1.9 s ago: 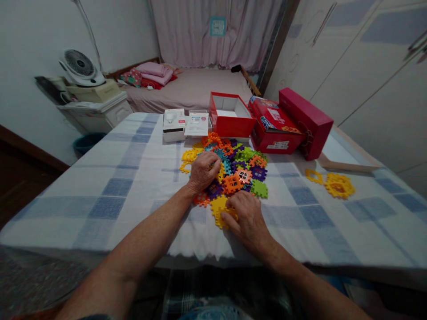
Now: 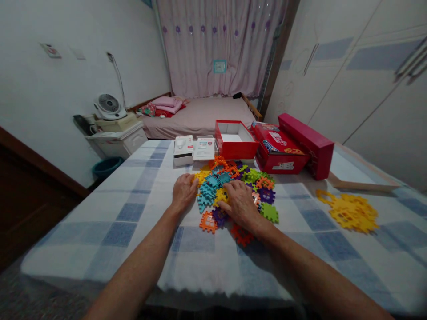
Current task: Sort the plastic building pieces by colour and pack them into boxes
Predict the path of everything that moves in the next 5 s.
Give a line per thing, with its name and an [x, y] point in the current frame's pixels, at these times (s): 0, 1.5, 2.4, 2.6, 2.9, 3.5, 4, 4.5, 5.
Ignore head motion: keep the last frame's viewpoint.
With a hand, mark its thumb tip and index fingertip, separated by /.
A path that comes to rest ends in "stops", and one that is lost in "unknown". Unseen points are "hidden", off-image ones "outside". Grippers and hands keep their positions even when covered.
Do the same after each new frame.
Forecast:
yellow window building piece: [221, 196] [226, 202] [232, 190] [232, 195] [229, 202] [338, 201] [354, 213] hidden hidden
bunch of yellow lattice building pieces: [201, 178] [208, 181] [214, 186] [214, 185] [222, 200] [332, 197] [346, 208] hidden hidden
teal building piece: hidden hidden hidden hidden hidden [334, 207] [345, 205] stops
small bunch of yellow building pieces: hidden hidden hidden hidden hidden [216, 184] [216, 184] [204, 173] [200, 178]
left hand: [198, 179]/[199, 178] [200, 184]/[202, 183] [209, 183]/[209, 172] [210, 181]/[208, 174] [220, 186]/[221, 184] [205, 183]/[207, 182] [204, 187]/[204, 185] [203, 183]/[203, 177] [199, 181]/[202, 177]
right hand: [219, 201]/[223, 190] [228, 200]/[228, 196] [237, 186]/[237, 180] [235, 189]/[233, 176] [228, 198]/[224, 184] [336, 192]/[331, 185] [289, 190]/[283, 180] [210, 175]/[205, 168] [204, 172]/[205, 174]

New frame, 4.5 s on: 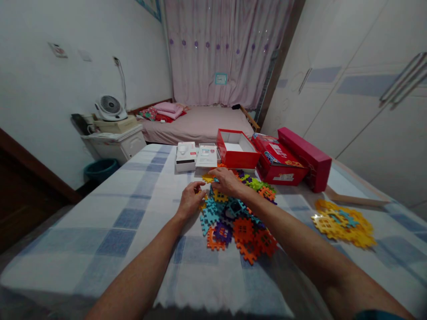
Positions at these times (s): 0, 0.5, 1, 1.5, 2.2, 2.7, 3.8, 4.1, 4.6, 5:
small bunch of yellow building pieces: [207, 180] [203, 186] [208, 186] [194, 185] [208, 190] [210, 190] [231, 199] [248, 190] [333, 203] [321, 214]
left hand: [206, 191]/[206, 185] [202, 188]/[205, 185] [202, 191]/[207, 185] [196, 187]/[195, 177] [204, 189]/[205, 181] [207, 188]/[207, 181] [221, 195]/[224, 187] [217, 192]/[220, 184] [211, 188]/[213, 185] [210, 187]/[213, 186]
right hand: [213, 183]/[209, 176] [206, 180]/[207, 181] [210, 189]/[207, 180] [216, 178]/[210, 175] [228, 209]/[223, 199] [226, 222]/[222, 201] [231, 195]/[231, 196] [253, 186]/[253, 179] [331, 197]/[327, 193] [348, 212]/[342, 206]

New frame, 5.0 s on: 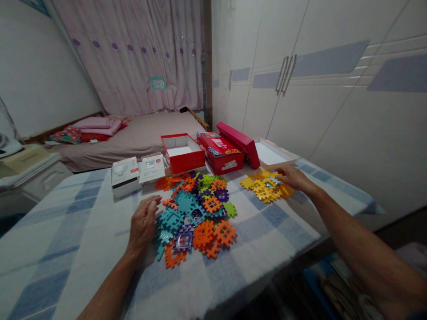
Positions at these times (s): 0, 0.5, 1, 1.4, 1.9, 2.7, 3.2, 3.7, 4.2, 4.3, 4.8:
teal building piece: [272, 181] [272, 176] [266, 169] [196, 193] hidden hidden hidden hidden hidden hidden hidden
bunch of lime green building pieces: hidden hidden hidden hidden hidden hidden hidden hidden [175, 182] [184, 175] [196, 186]
left hand: [155, 202]/[162, 199] [156, 202]/[162, 200] [152, 201]/[161, 200] [152, 202]/[160, 200] [151, 201]/[160, 200] [143, 200]/[154, 198] [141, 200]/[150, 197] [142, 199]/[152, 197] stops
right hand: [275, 176]/[272, 173] [272, 181]/[272, 180] [262, 167]/[263, 169] [198, 193]/[197, 188] [168, 229]/[163, 209] [157, 203]/[158, 197] [161, 195]/[165, 196] [168, 195]/[165, 193] [177, 183]/[177, 183] [187, 175]/[188, 176] [197, 189]/[194, 188]

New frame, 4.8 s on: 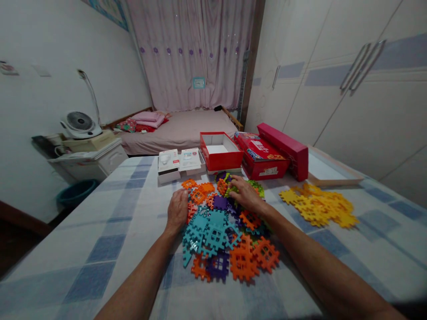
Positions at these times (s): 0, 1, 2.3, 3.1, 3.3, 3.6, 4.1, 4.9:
bunch of lime green building pieces: [231, 187] [220, 181] [274, 223] [344, 217] [385, 217] [392, 216] [391, 220] [394, 222]
right hand: [232, 191]/[229, 189] [224, 185]/[221, 179] [273, 225]/[272, 221] [329, 222]/[330, 219] [382, 214]/[387, 215] [394, 212]/[398, 213] [400, 214]/[412, 210] [250, 205]/[254, 199]

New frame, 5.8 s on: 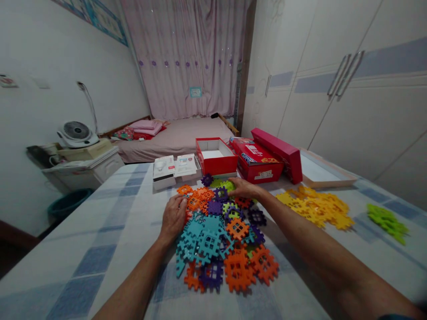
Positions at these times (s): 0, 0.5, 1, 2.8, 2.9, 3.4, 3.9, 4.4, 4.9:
bunch of lime green building pieces: [225, 186] [232, 178] hidden hidden [383, 197] [367, 207] stops
right hand: [229, 194]/[227, 182] [232, 179]/[232, 179] unknown

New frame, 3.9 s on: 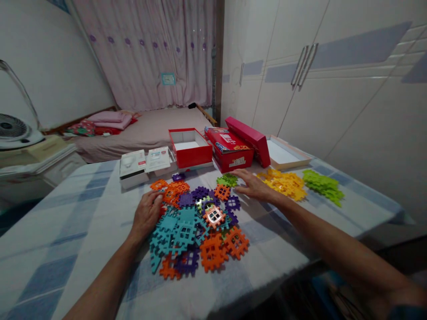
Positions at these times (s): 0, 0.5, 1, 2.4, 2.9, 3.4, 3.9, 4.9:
small bunch of lime green building pieces: [228, 180] [222, 179] [229, 175] [228, 173] [232, 186] [323, 168] [325, 180] [326, 186]
right hand: [238, 187]/[230, 174] [230, 181]/[226, 175] [236, 176]/[232, 172] [230, 172]/[228, 175] [233, 187]/[231, 184] [327, 166]/[323, 160] [329, 177]/[329, 170] [249, 190]/[241, 183]

